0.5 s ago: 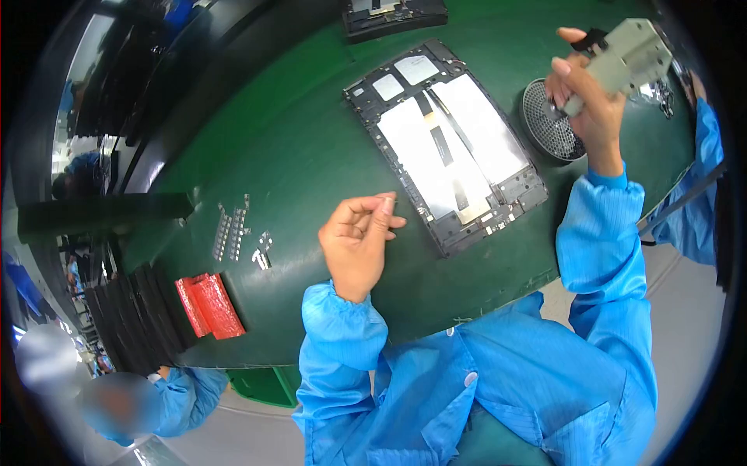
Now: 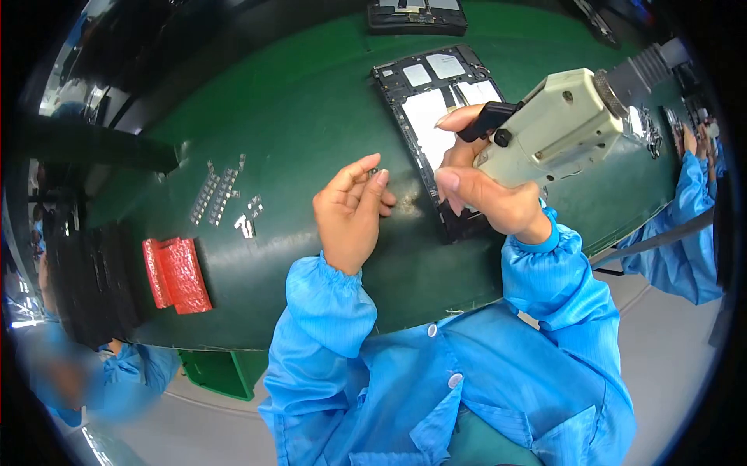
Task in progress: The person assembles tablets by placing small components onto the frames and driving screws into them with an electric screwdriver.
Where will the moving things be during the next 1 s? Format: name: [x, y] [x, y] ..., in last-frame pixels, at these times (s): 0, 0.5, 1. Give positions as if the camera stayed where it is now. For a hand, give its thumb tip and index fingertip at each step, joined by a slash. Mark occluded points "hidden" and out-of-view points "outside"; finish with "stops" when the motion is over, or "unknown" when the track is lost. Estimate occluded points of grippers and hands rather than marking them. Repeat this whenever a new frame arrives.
grey electric screwdriver: [551, 128] [530, 131] [530, 133]
left hand: [383, 172]/[379, 160] [377, 176]/[383, 165] [410, 217]/[414, 197]

